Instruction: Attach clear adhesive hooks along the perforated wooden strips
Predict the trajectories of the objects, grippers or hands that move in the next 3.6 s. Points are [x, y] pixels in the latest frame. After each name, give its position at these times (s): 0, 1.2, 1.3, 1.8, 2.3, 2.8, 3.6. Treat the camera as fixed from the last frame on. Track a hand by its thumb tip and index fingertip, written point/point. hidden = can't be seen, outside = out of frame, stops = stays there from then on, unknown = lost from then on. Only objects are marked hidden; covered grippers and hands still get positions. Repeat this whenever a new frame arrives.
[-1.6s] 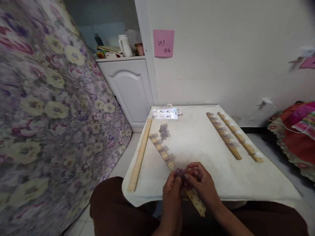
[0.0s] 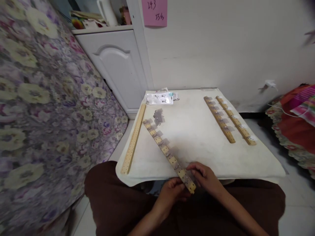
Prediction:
left hand: [187, 185]/[187, 183] [188, 186]/[188, 182] [188, 186]/[187, 182] [188, 186]/[187, 183] [189, 185]/[188, 183] [188, 187]/[187, 183] [179, 190]/[182, 187]
right hand: [192, 171]/[188, 171] [189, 175]/[187, 171] [189, 175]/[187, 171] [189, 175]/[187, 173] [189, 175]/[188, 173] [198, 174]/[196, 172] [190, 186]/[187, 187]

